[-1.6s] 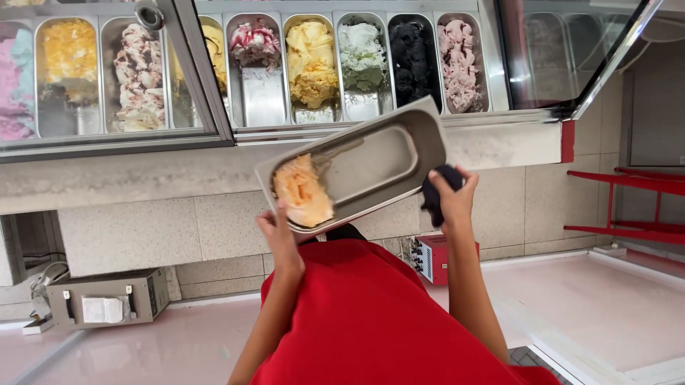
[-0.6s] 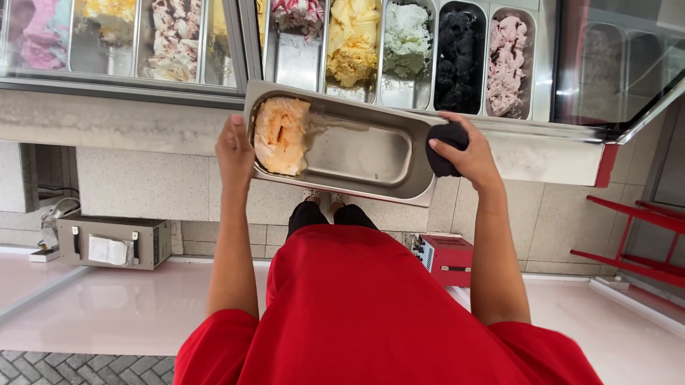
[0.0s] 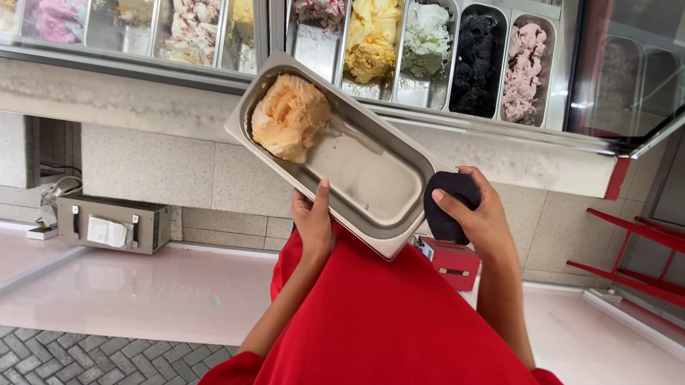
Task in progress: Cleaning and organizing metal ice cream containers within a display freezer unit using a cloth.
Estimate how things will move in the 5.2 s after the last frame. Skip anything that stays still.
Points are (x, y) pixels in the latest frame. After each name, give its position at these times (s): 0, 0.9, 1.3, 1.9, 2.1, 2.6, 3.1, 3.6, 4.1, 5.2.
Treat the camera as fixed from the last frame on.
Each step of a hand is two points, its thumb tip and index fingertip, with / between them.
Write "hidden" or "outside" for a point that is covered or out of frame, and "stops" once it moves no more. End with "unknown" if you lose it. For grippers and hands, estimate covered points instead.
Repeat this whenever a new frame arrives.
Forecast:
metal tub of orange ice cream: (337, 155) (310, 169) (311, 177) (321, 167) (331, 160) (353, 124) (388, 89) (438, 70) outside outside
dark cleaning cloth: (451, 205) (350, 226) (378, 222) (345, 233) (360, 265) (335, 143) (430, 169) (494, 157) (512, 154) hidden
left hand: (323, 185)/(315, 187) (310, 184)/(304, 195) (310, 185)/(304, 196) (322, 180)/(313, 191) (332, 172)/(322, 179) (315, 146)/(321, 164) (352, 127)/(347, 144) (383, 97)/(370, 109) outside/(396, 1) outside
right hand: (431, 197)/(446, 176) (356, 236)/(347, 231) (357, 222)/(366, 216) (331, 218)/(329, 209) (353, 278)/(344, 266) (336, 143)/(337, 128) (430, 172)/(418, 162) (496, 183)/(488, 167) (474, 41)/(487, 30) outside

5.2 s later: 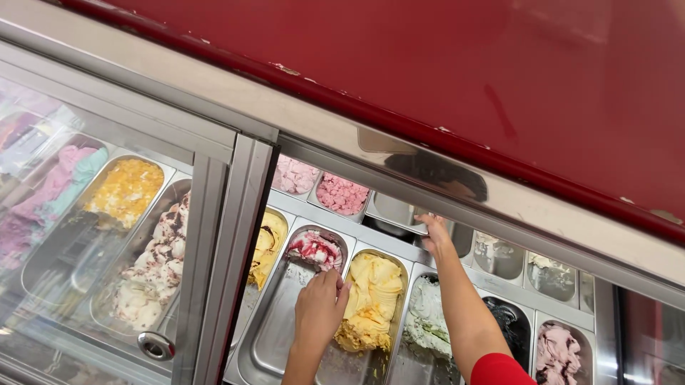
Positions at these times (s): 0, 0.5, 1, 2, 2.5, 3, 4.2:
sliding glass freezer door: (116, 235) (116, 235) (22, 196) (241, 281) (230, 332) outside outside
left hand: (346, 286)/(338, 288) (350, 286)/(346, 292) (193, 377)/(168, 378) outside outside outside outside
right hand: (418, 219)/(422, 210) (426, 231)/(431, 226) outside outside outside outside outside

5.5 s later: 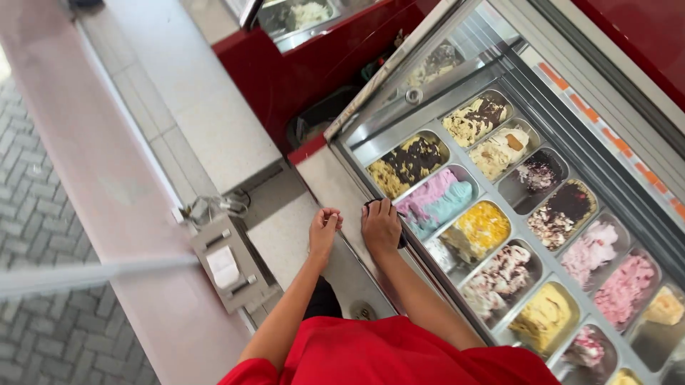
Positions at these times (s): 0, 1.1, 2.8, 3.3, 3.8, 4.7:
dark cleaning cloth: (383, 222) (364, 75) outside outside outside (565, 294)
left hand: (335, 215)/(339, 213) (321, 93)/(326, 92) unknown
right hand: (363, 205)/(374, 210) (363, 75)/(367, 59) (660, 68)/(677, 49) outside outside (516, 290)/(529, 283)

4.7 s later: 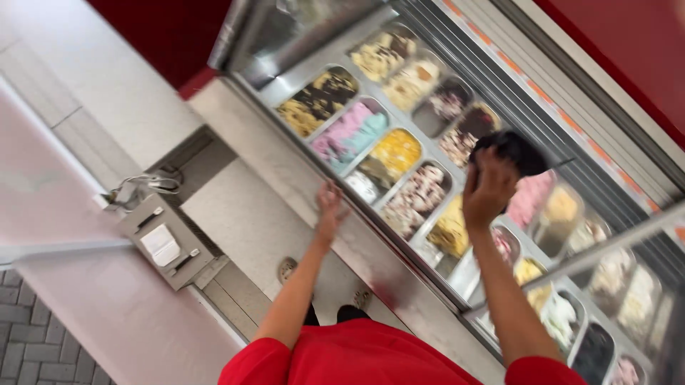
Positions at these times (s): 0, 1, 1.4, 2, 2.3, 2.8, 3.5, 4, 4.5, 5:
dark cleaning cloth: (507, 155) (266, 69) (249, 23) outside outside outside outside outside outside outside
left hand: (323, 193)/(324, 185) (184, 90)/(184, 89) (113, 87)/(115, 89) (107, 54)/(109, 54) (36, 11)/(40, 14) outside outside outside outside outside
right hand: (467, 165)/(477, 156) (263, 43)/(273, 49) (215, 39)/(234, 11) (199, 14)/outside outside outside outside outside outside outside

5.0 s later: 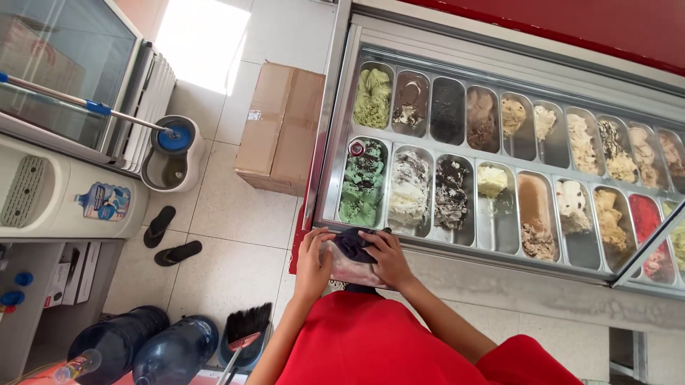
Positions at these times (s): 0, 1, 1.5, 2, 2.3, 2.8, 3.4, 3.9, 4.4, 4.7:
dark cleaning cloth: (358, 245) (393, 190) (398, 186) (598, 103) outside (565, 53) (546, 5) outside (557, 24) (668, 101)
left hand: (329, 252)/(336, 238) (323, 234)/(332, 223) (327, 211)/(336, 200) (332, 146)/(284, 120) (333, 152)/(285, 121) (282, 164)/(261, 141) (289, 148)/(263, 117) (329, 185)/(313, 153) (304, 142)/(252, 127) (445, 160)/(426, 142)
right hand: (369, 253)/(361, 240) (405, 189)/(393, 184) (408, 195)/(402, 192) (594, 94)/(618, 98) (375, 15)/outside (565, 63)/(570, 58) outside/(553, 4) outside (561, 48)/(569, 30) (665, 123)/(683, 100)

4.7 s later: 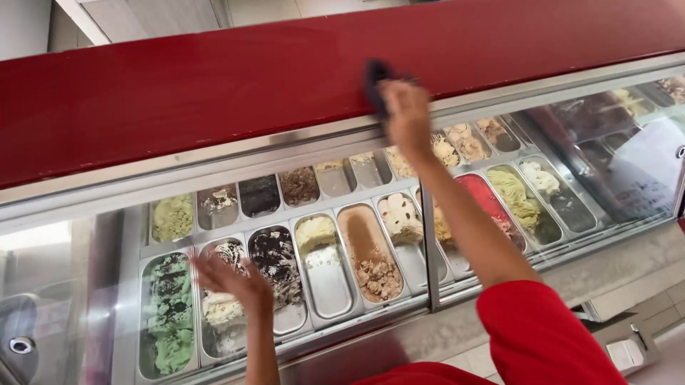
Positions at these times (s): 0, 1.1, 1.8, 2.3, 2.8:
dark cleaning cloth: (380, 90) (426, 8) outside (508, 151) (497, 308)
left hand: (235, 260)/(201, 260) (298, 234)/(265, 224) (304, 267)/(260, 262) (271, 258)/(231, 254) outside
right hand: (397, 105)/(385, 85) (413, 7)/outside outside unknown

